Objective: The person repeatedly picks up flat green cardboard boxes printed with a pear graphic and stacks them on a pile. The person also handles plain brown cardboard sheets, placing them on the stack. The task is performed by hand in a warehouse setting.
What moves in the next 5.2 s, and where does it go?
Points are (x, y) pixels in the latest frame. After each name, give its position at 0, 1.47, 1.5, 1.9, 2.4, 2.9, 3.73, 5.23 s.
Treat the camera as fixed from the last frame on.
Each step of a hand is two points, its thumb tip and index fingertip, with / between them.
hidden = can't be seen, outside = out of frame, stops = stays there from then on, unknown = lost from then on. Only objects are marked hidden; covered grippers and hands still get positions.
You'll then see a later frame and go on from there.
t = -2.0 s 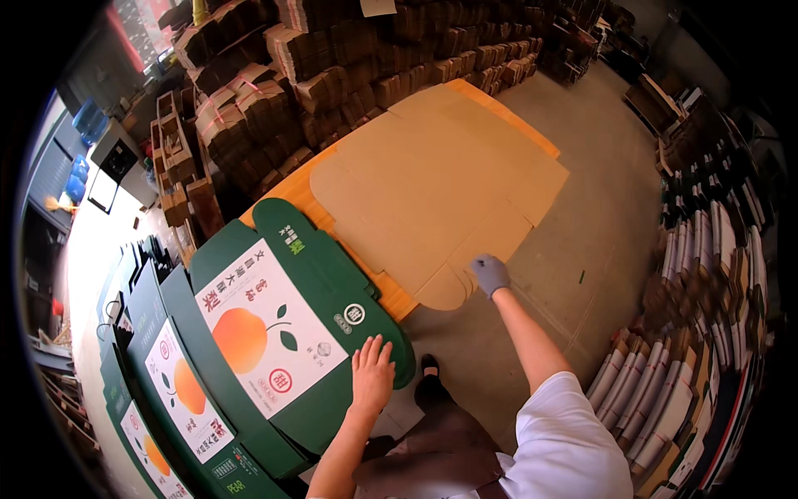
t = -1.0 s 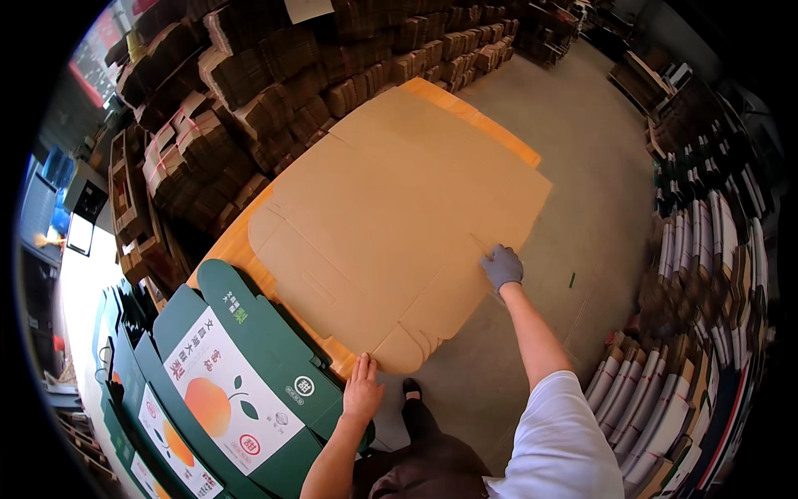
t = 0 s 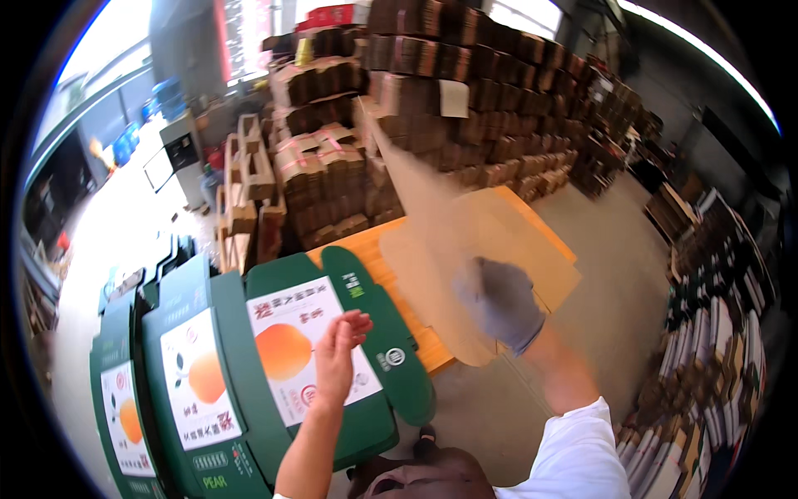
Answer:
die-cut carton sheet, green pear print with brown back: (430, 225) (302, 360) (300, 359) (297, 349) (298, 345) (297, 343) (280, 345) (272, 342)
left hand: (347, 325)/(361, 318) (275, 468)/(266, 460) (275, 467)/(265, 458) (274, 458)/(254, 441) (276, 456)/(259, 437) stops
right hand: (464, 286)/(469, 279) (252, 265)/(263, 252) (249, 265)/(260, 253) (240, 262)/(249, 252) (239, 262)/(249, 250) (240, 262)/(250, 249) (244, 275)/(252, 250) (238, 286)/(246, 257)

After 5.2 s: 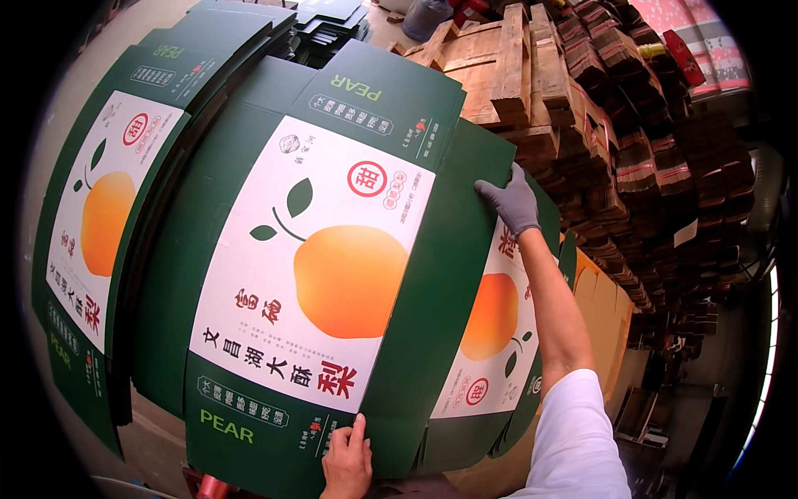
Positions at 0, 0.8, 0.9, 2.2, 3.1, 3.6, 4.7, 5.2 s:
flat green carton sheet with PEAR lettering: (102, 212) (102, 212) (102, 212) (102, 212) (98, 209) (97, 248) (330, 256) (321, 239)
left hand: (368, 444)/(360, 415) (402, 302)/(409, 272) (402, 302)/(408, 272) (293, 352)/(284, 316) (151, 329)/(119, 291) (146, 386)/(126, 354) (323, 415)/(314, 387) (507, 411)/(523, 392)
right hand: (479, 184)/(510, 161) (477, 182)/(504, 164) (478, 181)/(506, 163) (394, 136)/(413, 110) (327, 359)/(347, 316) (301, 339)/(326, 299) (378, 268)/(389, 254) (558, 385)/(553, 385)

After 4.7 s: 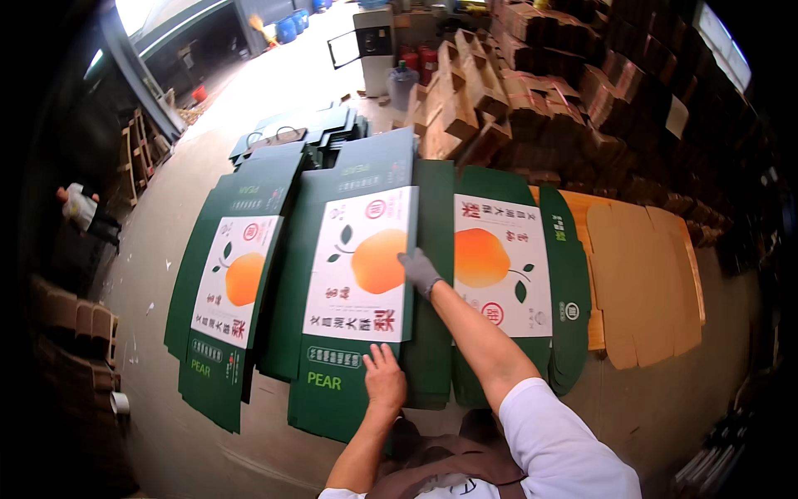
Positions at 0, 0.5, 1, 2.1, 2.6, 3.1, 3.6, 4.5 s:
die-cut carton sheet, green pear print with brown back: (642, 284) (642, 284) (636, 280) (537, 282) (519, 296) (509, 279) (491, 276) (493, 272)
left hand: (387, 373)/(373, 348) (554, 347)/(563, 325) (577, 349)/(585, 331) (453, 335)/(458, 335) (451, 391)/(450, 382) (430, 380)/(426, 374) (413, 379)/(402, 356) (412, 377)/(403, 352)
right hand: (388, 260)/(401, 256) (621, 317)/(619, 321) (659, 332)/(658, 340) (506, 388)/(510, 382) (506, 194)/(519, 184) (483, 172)/(499, 154) (450, 169)/(460, 157) (446, 167)/(456, 156)

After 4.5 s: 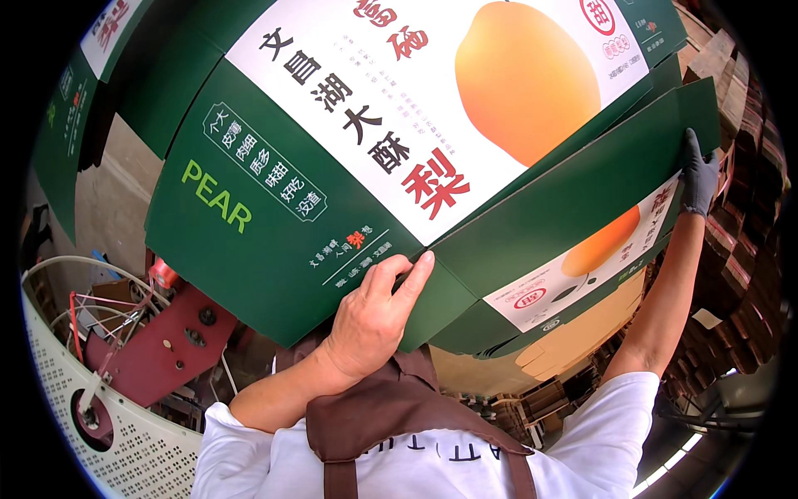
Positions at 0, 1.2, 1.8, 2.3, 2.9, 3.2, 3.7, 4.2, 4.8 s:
die-cut carton sheet, green pear print with brown back: (586, 249) (587, 250) (587, 239) (584, 231) (582, 229) (581, 230) (569, 223) (581, 233) (581, 233)
left hand: (401, 294)/(426, 257) (399, 292)/(426, 257) (396, 294)/(418, 257) (392, 290)/(409, 256) (391, 290)/(411, 256) (404, 289)/(414, 260) (530, 168)/(555, 140) (528, 166)/(555, 140) (391, 102)/(405, 55)
right hand: (689, 128)/(696, 131) (686, 127)/(693, 130) (671, 127)/(695, 139) (661, 119)/(691, 133) (658, 115)/(688, 128) (656, 114)/(685, 124) (655, 112)/(686, 127) (592, 94)/(620, 79) (561, 31)/(588, 9)

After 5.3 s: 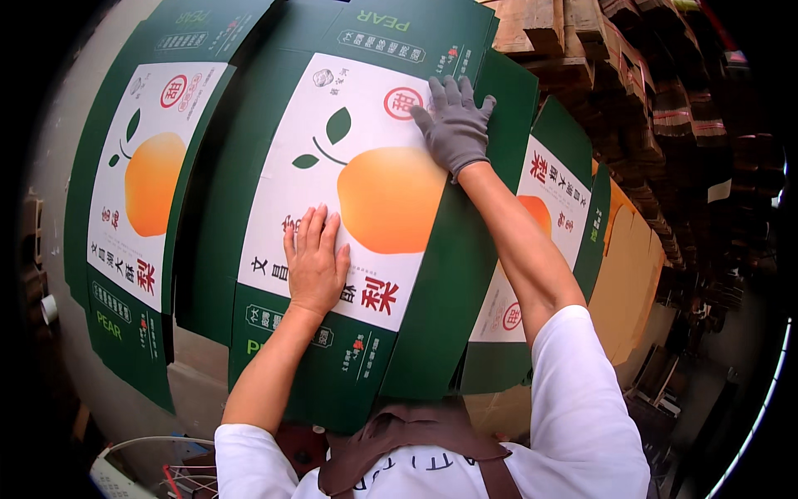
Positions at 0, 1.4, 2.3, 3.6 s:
die-cut carton sheet, green pear print with brown back: (630, 281) (630, 281) (630, 281) (645, 314)
flat green carton sheet with PEAR lettering: (147, 178) (209, 232) (340, 181) (346, 241)
left hand: (342, 248)/(333, 216) (247, 391)/(235, 366) (337, 345)/(339, 320) (594, 346)/(598, 333)
right hand: (413, 108)/(434, 77) (309, 219)/(323, 201) (493, 292)/(495, 271) (652, 368)/(651, 364)

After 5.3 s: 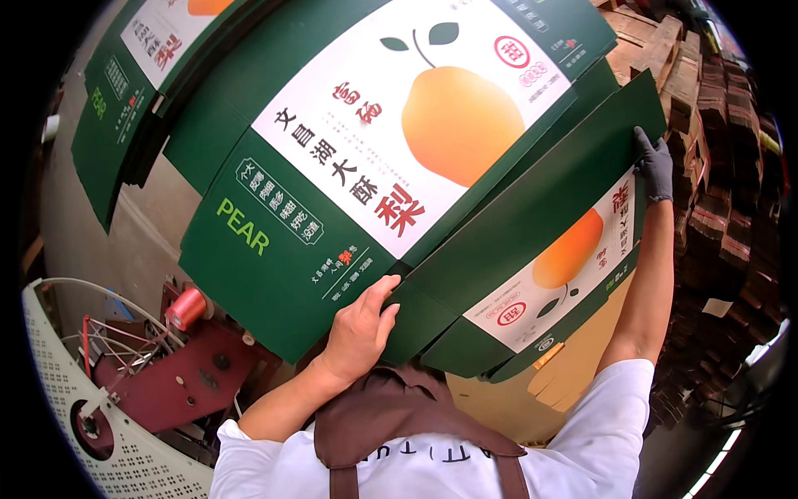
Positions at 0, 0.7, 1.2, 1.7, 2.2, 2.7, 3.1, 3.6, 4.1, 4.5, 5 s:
die-cut carton sheet, green pear print with brown back: (557, 256) (559, 255) (559, 254) (558, 253) (558, 254) (559, 252) (559, 248) (553, 255) (545, 246) stops
left hand: (396, 307)/(397, 281) (391, 301)/(405, 270) (391, 301)/(405, 267) (391, 301)/(403, 268) (389, 302)/(404, 270) (388, 302)/(404, 269) (391, 301)/(404, 271) (384, 303)/(401, 271) stops
right hand: (637, 129)/(639, 133) (627, 117)/(631, 124) (625, 117)/(628, 123) (621, 116)/(625, 122) (627, 119)/(628, 123) (625, 117)/(626, 121) (621, 113)/(620, 116) (615, 121)/(619, 123) (604, 128)/(620, 125) (599, 128)/(617, 128) (601, 127)/(623, 124)

